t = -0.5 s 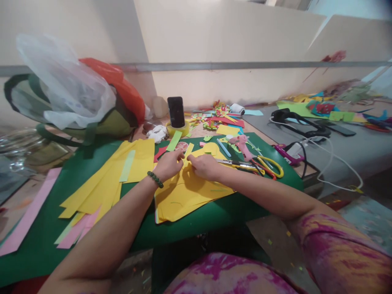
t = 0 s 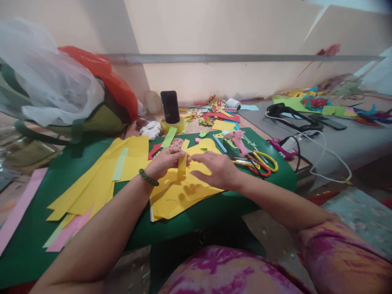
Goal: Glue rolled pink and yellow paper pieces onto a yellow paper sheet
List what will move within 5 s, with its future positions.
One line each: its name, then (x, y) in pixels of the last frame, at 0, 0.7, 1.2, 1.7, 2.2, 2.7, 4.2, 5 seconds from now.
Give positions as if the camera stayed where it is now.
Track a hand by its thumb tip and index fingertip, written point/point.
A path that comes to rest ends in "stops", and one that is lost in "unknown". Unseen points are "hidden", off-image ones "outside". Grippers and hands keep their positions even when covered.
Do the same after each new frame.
pink hot glue gun: (237, 140) (237, 140) (237, 140) (237, 140) (263, 128) (224, 177) hidden (245, 153)
short yellow paper strip: (183, 163) (183, 180) (190, 183) (198, 181) (194, 183) (196, 182) (195, 181) (188, 166)
left hand: (191, 153)/(186, 158) (198, 170)/(193, 177) (206, 174)/(201, 171) (195, 184)/(194, 180) (195, 184)/(194, 180) (193, 184)/(191, 184) (192, 184)/(191, 185) (198, 160)/(191, 164)
right hand: (193, 170)/(190, 161) (220, 228)/(212, 219) (201, 177)/(198, 165) (235, 145)/(242, 143) (251, 139)/(250, 138) (220, 187)/(220, 190) unknown

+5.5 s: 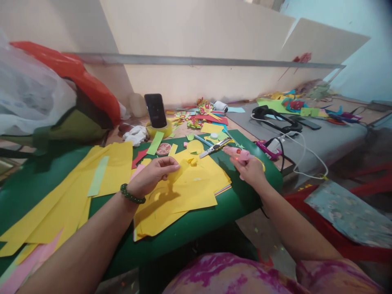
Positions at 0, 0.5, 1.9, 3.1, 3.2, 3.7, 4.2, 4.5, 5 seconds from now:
short yellow paper strip: (173, 174) (177, 174) (196, 178) (195, 181) (195, 181) (195, 180) (195, 180) (209, 170) (199, 175)
left hand: (183, 167)/(176, 169) (187, 170)/(179, 169) (196, 182)/(192, 182) (195, 185)/(193, 187) (195, 185)/(193, 186) (195, 182)/(193, 186) (196, 185)/(195, 188) (181, 160)/(178, 164) (174, 171)/(171, 170)
right hand: (229, 157)/(233, 164) (229, 171)/(230, 174) (192, 182)/(203, 181) (194, 178)/(201, 172) (193, 179)/(201, 172) (193, 177)/(203, 171) (192, 178)/(200, 170) (205, 163)/(211, 157) (205, 161)/(205, 151)

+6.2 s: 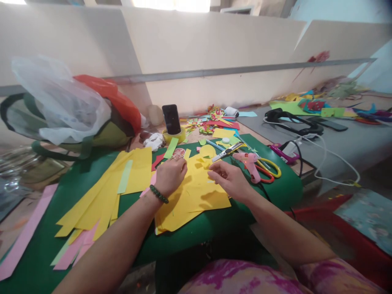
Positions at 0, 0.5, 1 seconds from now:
short yellow paper strip: (186, 166) (202, 168) (198, 175)
left hand: (184, 165)/(184, 168) (205, 173)/(202, 165) (202, 171)/(197, 172)
right hand: (207, 171)/(209, 172) (206, 171)/(210, 167) (216, 174)/(206, 172)

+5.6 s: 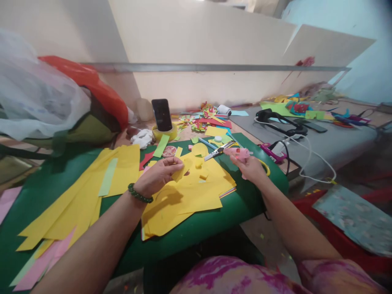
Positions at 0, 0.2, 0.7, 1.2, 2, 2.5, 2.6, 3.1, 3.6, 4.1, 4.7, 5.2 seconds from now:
short yellow paper strip: (178, 172) (179, 170) (182, 170) (192, 169) (196, 171) (196, 173) (196, 173) (197, 176) (211, 165) (210, 169) stops
left hand: (187, 167)/(181, 167) (186, 164)/(179, 164) (187, 163)/(180, 163) (194, 167)/(188, 169) (197, 172)/(192, 174) (197, 176)/(194, 177) (197, 176)/(194, 177) (197, 179)/(197, 181) (175, 162)/(173, 164) (157, 171)/(159, 172) (162, 172)/(159, 170) (155, 162)/(157, 164)
right hand: (230, 156)/(233, 163) (227, 158)/(232, 165) (235, 164)/(242, 168) (200, 174)/(194, 176) (196, 170)/(203, 174) (196, 172)/(205, 175) (196, 172)/(204, 174) (197, 173)/(203, 167) (210, 162)/(213, 155) (219, 157)/(215, 151) (213, 154)/(213, 147) (225, 155)/(223, 151)

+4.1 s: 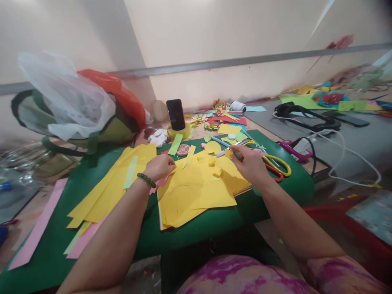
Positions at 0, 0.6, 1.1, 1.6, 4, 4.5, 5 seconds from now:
pink hot glue gun: (256, 154) (256, 154) (256, 154) (256, 154) hidden hidden (270, 150)
short yellow paper strip: (176, 168) (176, 168) (173, 163) (190, 159) (204, 188) (204, 189) (195, 171)
left hand: (172, 167)/(174, 169) (176, 168)/(173, 167) (170, 159)/(171, 161) (191, 154)/(186, 155) (200, 189)/(200, 190) (201, 190)/(200, 190) (201, 172)/(199, 169)
right hand: (232, 155)/(228, 148) (227, 151)/(227, 144) (239, 152)/(237, 148) (216, 165)/(213, 166) unknown

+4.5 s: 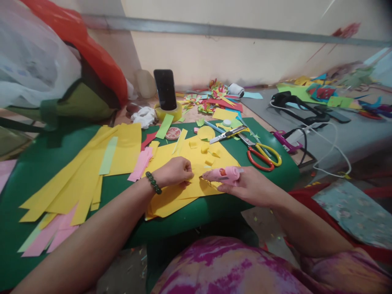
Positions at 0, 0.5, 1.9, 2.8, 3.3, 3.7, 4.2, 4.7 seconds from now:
pink hot glue gun: hidden (272, 138) (259, 145) stops
short yellow paper strip: (195, 177) (186, 158) (204, 159) (206, 160) (205, 162) (205, 163) (206, 163) (227, 150)
left hand: (191, 178)/(190, 178) (193, 159)/(191, 156) (209, 161)/(199, 163) (208, 165)/(201, 168) (205, 165)/(202, 170) (204, 166)/(203, 170) (205, 167)/(205, 170) (181, 136)/(177, 137)

